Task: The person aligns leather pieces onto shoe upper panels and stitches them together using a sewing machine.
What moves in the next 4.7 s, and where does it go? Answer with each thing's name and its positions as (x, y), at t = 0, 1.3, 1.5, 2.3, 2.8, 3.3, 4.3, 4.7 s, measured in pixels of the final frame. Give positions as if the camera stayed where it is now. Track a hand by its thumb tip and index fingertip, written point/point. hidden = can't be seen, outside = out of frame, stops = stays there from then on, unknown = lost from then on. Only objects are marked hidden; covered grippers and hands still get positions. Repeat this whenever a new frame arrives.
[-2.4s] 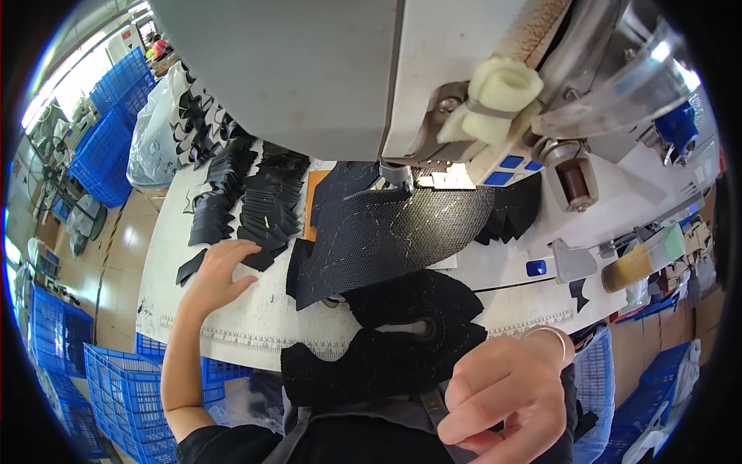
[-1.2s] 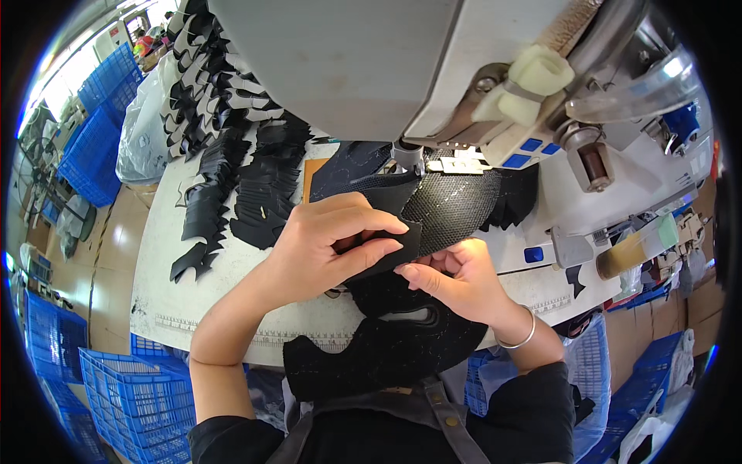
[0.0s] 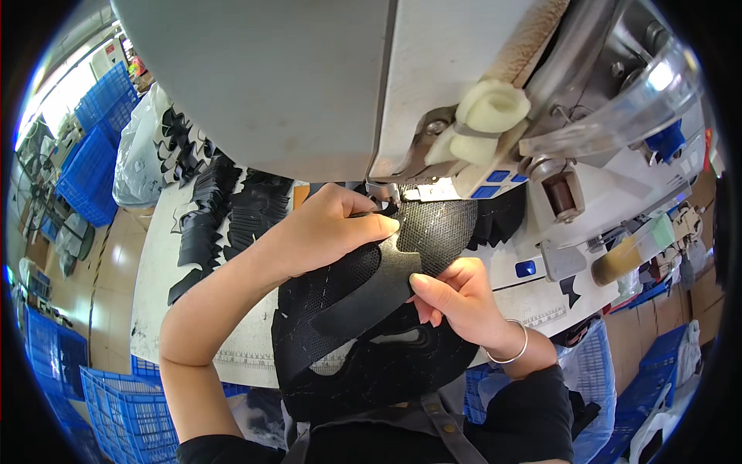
black mesh shoe upper panel: (342, 284) (349, 251) (350, 211) (406, 222) (434, 211) (336, 200) hidden hidden
black mesh shoe upper panel: (400, 360) (400, 360) (400, 360) (400, 360) (400, 360) (400, 360) (400, 360) (369, 326)
long black leather strip: (371, 296) (377, 270) (410, 220) (352, 196) hidden hidden hidden hidden
left hand: (389, 227)/(380, 241) (371, 220)/(349, 203) (383, 271)/(396, 240) (355, 223)/(374, 231) (345, 205)/(360, 204) (366, 233)/(379, 219) (256, 238)/(248, 229) (191, 299)/(181, 281)
right hand: (410, 279)/(409, 309) (427, 225)/(428, 254) (422, 232)/(419, 255) (438, 247)/(432, 232) (421, 244)/(415, 233) (458, 220)/(460, 206) (469, 256)/(468, 220) (424, 336)/(425, 284)

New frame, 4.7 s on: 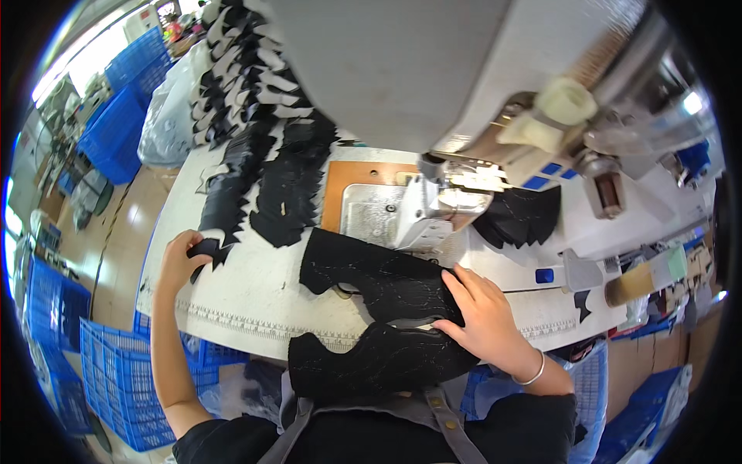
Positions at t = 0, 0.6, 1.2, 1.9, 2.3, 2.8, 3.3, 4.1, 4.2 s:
black mesh shoe upper panel: (388, 307) (383, 308) (445, 275) (459, 255) (456, 254) (454, 261) (426, 232) (452, 251) (461, 252)
small forked black leather piece: (206, 247) (326, 266) (386, 231) (422, 217) (427, 212) (424, 204) (425, 204) (449, 205) (450, 207)
left hand: (206, 262)/(198, 243) (342, 268)/(338, 261) (406, 230)/(418, 214) (417, 181)/(411, 156) (381, 238)/(407, 214) (378, 205)/(403, 196) (383, 226)/(399, 181) (383, 277)/(379, 204) (384, 278)/(380, 205)
right hand: (438, 326)/(447, 274) (451, 288)/(455, 270) (458, 247)/(458, 233) (468, 201)/(463, 200) (467, 220)/(464, 195) (462, 218)/(462, 197) (464, 232)/(456, 216) (491, 217)/(475, 203) (493, 216)/(479, 203)

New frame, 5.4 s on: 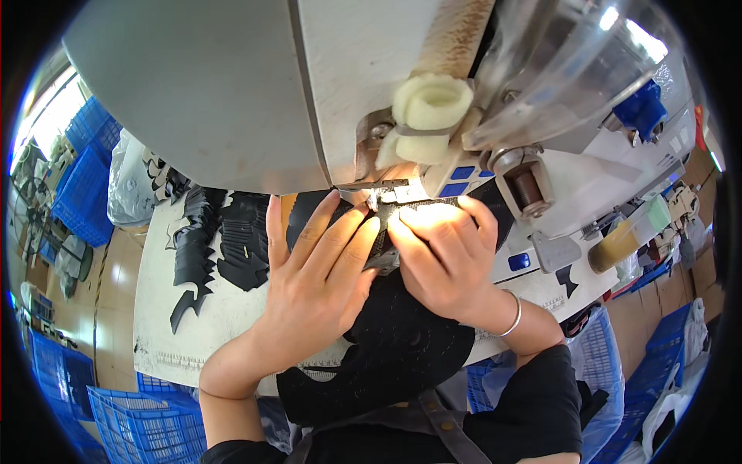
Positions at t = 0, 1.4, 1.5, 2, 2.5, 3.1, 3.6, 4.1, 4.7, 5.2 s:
black mesh shoe upper panel: (385, 238) (390, 258) (380, 265) (376, 267) (350, 274) (336, 258) (348, 255) (397, 239) (399, 236) (335, 281)
long black leather strip: hidden hidden hidden hidden hidden (252, 270) (290, 265) (359, 278) (365, 276) (361, 295)
left hand: (361, 273)/(365, 229) (356, 245)/(384, 214) (351, 245)/(380, 215) (344, 240)/(350, 225) (337, 249)/(352, 233) (240, 292)/(242, 260) (282, 268)/(280, 248) (352, 271)/(363, 260) (355, 266)/(354, 245) (368, 237)/(352, 239)
right hand: (411, 239)/(403, 225) (404, 280)/(402, 277) (404, 278)/(406, 278) (412, 263)/(401, 251) (405, 275)/(396, 265) (412, 247)/(407, 235) (392, 331)/(380, 319) (373, 302)/(372, 295) (377, 286)/(374, 303) (393, 282)/(390, 305)

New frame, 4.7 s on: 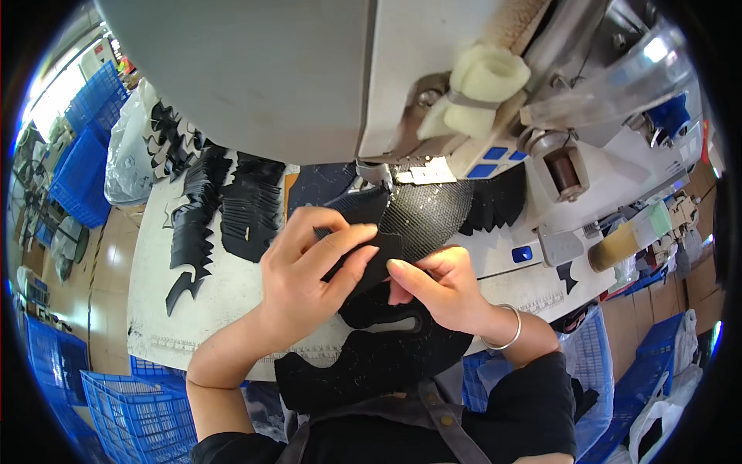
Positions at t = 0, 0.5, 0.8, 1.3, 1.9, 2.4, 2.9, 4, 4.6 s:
black mesh shoe upper panel: (412, 220) (342, 265) (330, 268) (346, 260) (328, 254) (346, 193) (399, 211) (335, 182) hidden
long black leather strip: (374, 261) (369, 280) (360, 287) (383, 273) (368, 253) (391, 206) (330, 181) hidden hidden
left hand: (365, 250)/(366, 228) (380, 220)/(361, 222) (380, 211)/(370, 229) (385, 205)/(380, 215) (371, 201)/(355, 184) (368, 244)/(385, 217) (348, 210)/(365, 207) (354, 211)/(369, 202) (325, 184)/(329, 175)
right hand: (387, 271)/(382, 289) (404, 268)/(398, 292) (405, 266)/(395, 293) (422, 234)/(420, 260) (417, 216)/(416, 244) (411, 268)/(416, 261) (444, 231)/(431, 214) (457, 192)/(461, 174) (483, 187)/(483, 179)

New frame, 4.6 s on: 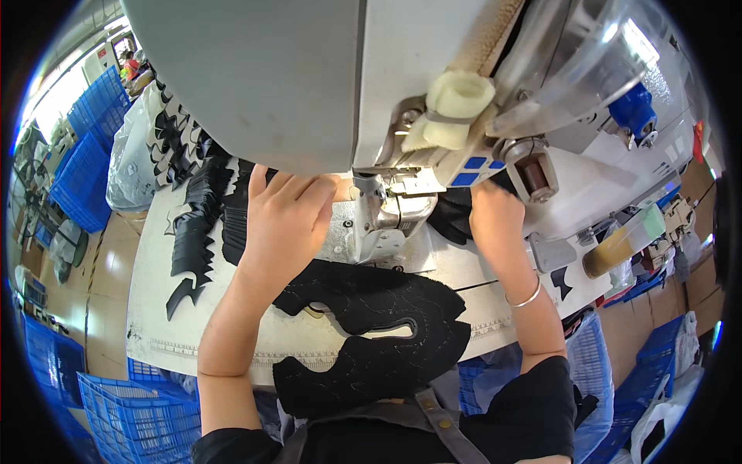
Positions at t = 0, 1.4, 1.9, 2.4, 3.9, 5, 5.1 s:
black mesh shoe upper panel: (383, 351) (370, 312) (373, 300) (374, 276) (344, 267) (368, 282) (371, 279)
small forked black leather piece: (181, 295) (312, 270) (372, 251) (369, 227) (367, 219) (399, 213) (400, 210)
left hand: (324, 193)/(327, 185) (348, 281)/(332, 274) (361, 238)/(364, 217) (363, 193)/(361, 165) (334, 239)/(346, 198) (350, 263)/(334, 200) (341, 246)/(329, 190)
right hand: (476, 197)/(476, 190) (403, 288)/(406, 270) (413, 248)/(410, 219) (419, 208)/(420, 213) (424, 234)/(403, 211) (435, 218)/(420, 199) (436, 212)/(417, 198)

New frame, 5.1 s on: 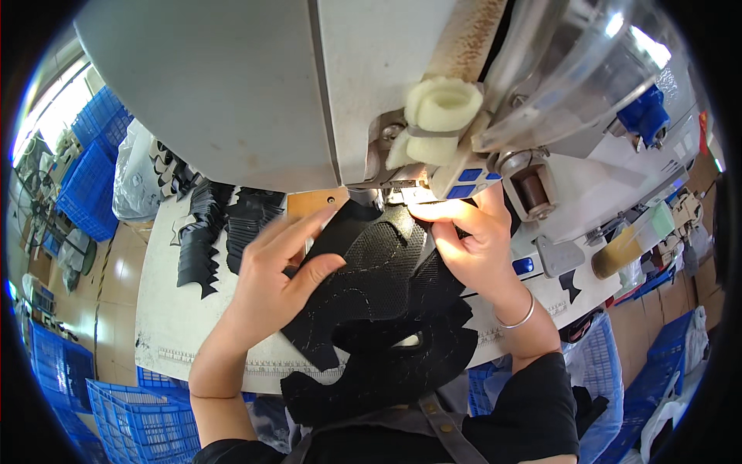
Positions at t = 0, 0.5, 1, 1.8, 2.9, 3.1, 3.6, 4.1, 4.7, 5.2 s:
black mesh shoe upper panel: (371, 290) (388, 243) (418, 224) (403, 244) (357, 280) (354, 281) (337, 261) (353, 255) (403, 241) (406, 238)
long black leather strip: hidden hidden hidden hidden hidden hidden (255, 270) (261, 244) (357, 279) (362, 278)
left hand: (340, 258)/(327, 202) (374, 272)/(378, 231) (344, 243)/(362, 227) (358, 242)/(380, 220) (341, 244)/(345, 249) (346, 242)/(353, 244) (241, 296)/(246, 255) (263, 264)/(262, 237) (352, 270)/(364, 254) (361, 274)/(364, 250)
right hand: (437, 219)/(417, 206) (418, 239)/(406, 222) (385, 256)/(387, 242) (449, 304)/(409, 278) (424, 263)/(410, 243) (406, 267)/(397, 259) (405, 245)/(402, 234) (399, 337)/(387, 328) (368, 305)/(363, 292) (381, 288)/(373, 302)

